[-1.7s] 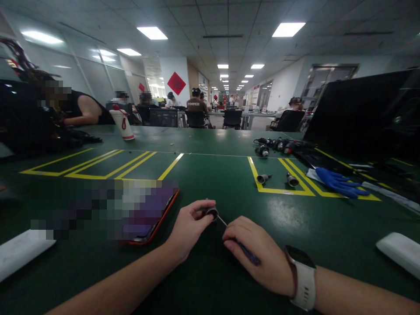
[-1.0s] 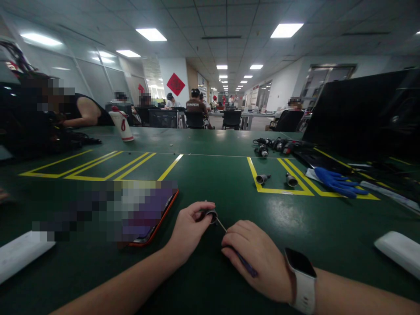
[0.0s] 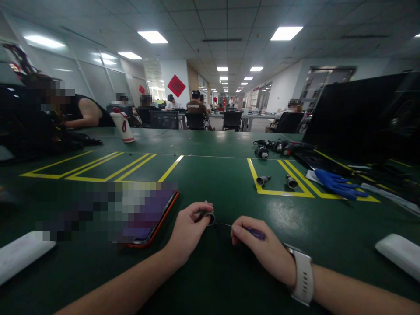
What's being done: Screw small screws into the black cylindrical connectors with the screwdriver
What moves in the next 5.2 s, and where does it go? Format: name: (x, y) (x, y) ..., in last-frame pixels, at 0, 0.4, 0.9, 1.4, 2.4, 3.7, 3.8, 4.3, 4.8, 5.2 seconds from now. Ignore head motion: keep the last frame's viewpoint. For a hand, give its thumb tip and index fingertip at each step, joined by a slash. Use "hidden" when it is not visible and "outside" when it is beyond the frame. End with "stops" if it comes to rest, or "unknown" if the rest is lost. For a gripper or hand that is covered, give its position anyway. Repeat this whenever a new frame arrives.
purple-handled screwdriver: (248, 231) (247, 232) (246, 239) (246, 242) (241, 243) (237, 246) (239, 244) (275, 183) (263, 181) (251, 181)
black cylindrical connector: (209, 218) (208, 219) (208, 217) (211, 213) (213, 216) (231, 236) (231, 235) (271, 183) stops
black cylindrical connector: (262, 181) (262, 181) (262, 181) (262, 181) (262, 181) (262, 181) (262, 181) (262, 181) (262, 181) (253, 191)
left hand: (213, 216)/(215, 209) (214, 217)/(215, 211) (214, 216)/(215, 208) (214, 218)/(213, 204) (213, 218)/(217, 211) (232, 251)/(231, 214) (230, 247)/(231, 213) (227, 243)/(228, 214) (228, 243)/(228, 215) (226, 242)/(230, 219)
right hand: (232, 225)/(234, 242) (230, 227)/(233, 245) (228, 235)/(229, 251) (232, 241)/(230, 250) (229, 249)/(219, 242) (234, 254)/(224, 247) (235, 247)/(227, 242) (273, 188)/(268, 185) (258, 184)/(258, 178) (246, 187)/(245, 180)

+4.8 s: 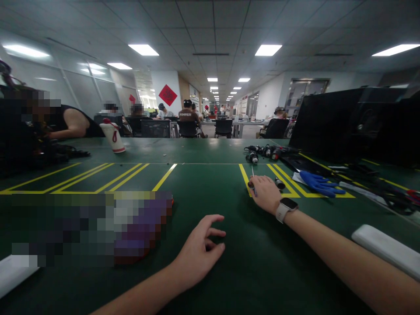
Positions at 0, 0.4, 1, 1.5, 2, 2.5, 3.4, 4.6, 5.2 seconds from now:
purple-handled screwdriver: (254, 186) (243, 187) (220, 229) (234, 218) (235, 215) (234, 228) (214, 243) (249, 213) (245, 215)
black cylindrical connector: (258, 181) (256, 176) (253, 169) stops
black cylindrical connector: (251, 184) (243, 194) (224, 217) (239, 261) (234, 274) (212, 229) (195, 214) (206, 225) (206, 219)
left hand: (223, 247)/(223, 221) (221, 246)/(225, 224) (208, 230)/(213, 217) (231, 246)/(234, 232) (250, 298)/(244, 289) (207, 210)/(213, 234) (189, 199)/(199, 217) (210, 229)/(214, 220) (207, 231)/(210, 208)
right hand: (249, 189)/(249, 184) (239, 193)/(238, 186) (227, 245)/(216, 242) (228, 220)/(225, 217) (226, 219)/(227, 218) (223, 230)/(222, 228) (209, 270)/(205, 257) (234, 206)/(242, 230) (239, 203)/(237, 219)

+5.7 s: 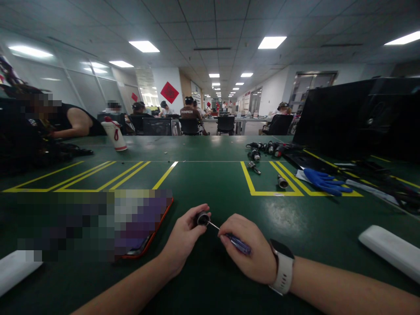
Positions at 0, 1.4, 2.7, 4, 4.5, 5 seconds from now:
purple-handled screwdriver: (234, 241) (230, 248) (247, 239) (240, 233) (231, 240) (232, 240)
right hand: (225, 238)/(219, 240) (222, 246)/(216, 248) (231, 235)/(233, 250) (228, 233)/(227, 240) (221, 242)/(217, 243) (223, 243)/(218, 245)

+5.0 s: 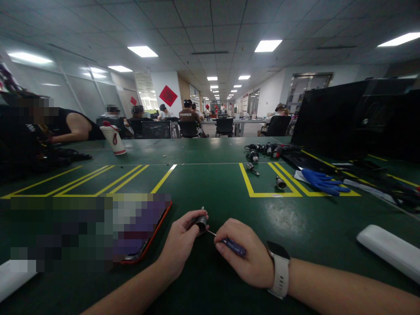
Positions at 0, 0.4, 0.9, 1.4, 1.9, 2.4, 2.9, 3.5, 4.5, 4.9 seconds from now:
purple-handled screwdriver: (230, 243) (230, 244) (229, 244) (227, 243) (229, 244) (230, 243) (230, 243) (248, 227) (246, 222) (243, 227)
left hand: (203, 224)/(207, 212) (203, 226)/(208, 212) (205, 226)/(209, 212) (204, 227)/(209, 212) (205, 226)/(210, 212) (204, 225)/(210, 212) (203, 225)/(209, 212) (205, 225)/(210, 214) (205, 228)/(212, 216) (205, 232)/(211, 215)
right hand: (220, 246)/(216, 248) (221, 247)/(217, 248) (220, 247)/(215, 248) (220, 245)/(216, 247) (221, 246)/(216, 247) (220, 244)/(216, 246) (220, 244)/(216, 245) (230, 221)/(237, 240) (229, 218)/(240, 237) (228, 222)/(242, 240)

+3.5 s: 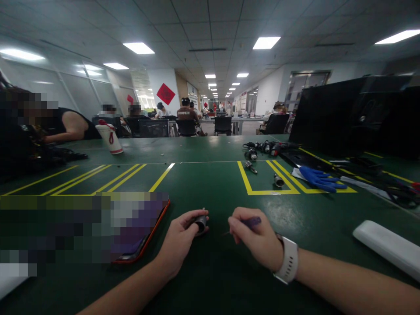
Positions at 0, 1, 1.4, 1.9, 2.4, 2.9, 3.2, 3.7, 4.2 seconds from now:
purple-handled screwdriver: (245, 225) (243, 220) (241, 225) (243, 223) (232, 238) (231, 244) (232, 245) (234, 246) (224, 240)
black cylindrical connector: (201, 224) (201, 225) (201, 225) (199, 219) (202, 220) (202, 224) (202, 225) (203, 223) (212, 235)
left hand: (203, 223)/(208, 212) (203, 227)/(210, 214) (202, 231)/(209, 213) (205, 222)/(206, 207) (206, 224)/(209, 207) (204, 221)/(210, 210) (204, 221)/(210, 211) (207, 225)/(208, 208) (227, 244)/(219, 212)
right hand: (228, 219)/(234, 238) (227, 216)/(238, 235) (226, 220)/(240, 238) (231, 215)/(232, 231) (221, 239)/(217, 242) (219, 242)/(215, 245) (220, 244)/(216, 247) (222, 247)/(215, 246) (221, 243)/(214, 240)

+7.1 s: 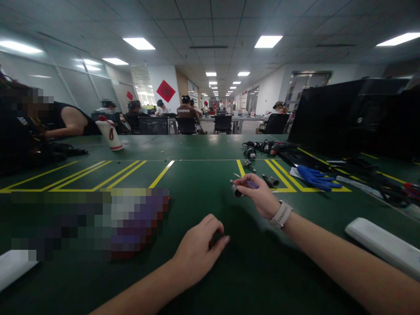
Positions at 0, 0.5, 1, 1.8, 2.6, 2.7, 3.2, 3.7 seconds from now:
purple-handled screwdriver: (248, 182) (232, 213) (232, 212) (234, 211) (237, 202) (233, 203) (241, 211) (242, 213)
black cylindrical connector: (238, 190) (215, 221) (216, 220) (220, 213) (213, 212) (210, 211) stops
left hand: (224, 239)/(223, 239) (216, 234)/(227, 215) (214, 233)/(226, 217) (212, 232)/(226, 222) (211, 218)/(213, 202) (209, 215)/(210, 200) stops
right hand: (237, 187)/(242, 182) (218, 227)/(225, 213) (221, 229)/(227, 213) (230, 227)/(229, 211) (227, 211)/(231, 203) (231, 199)/(233, 206) (230, 198)/(240, 218) (231, 200)/(240, 220)

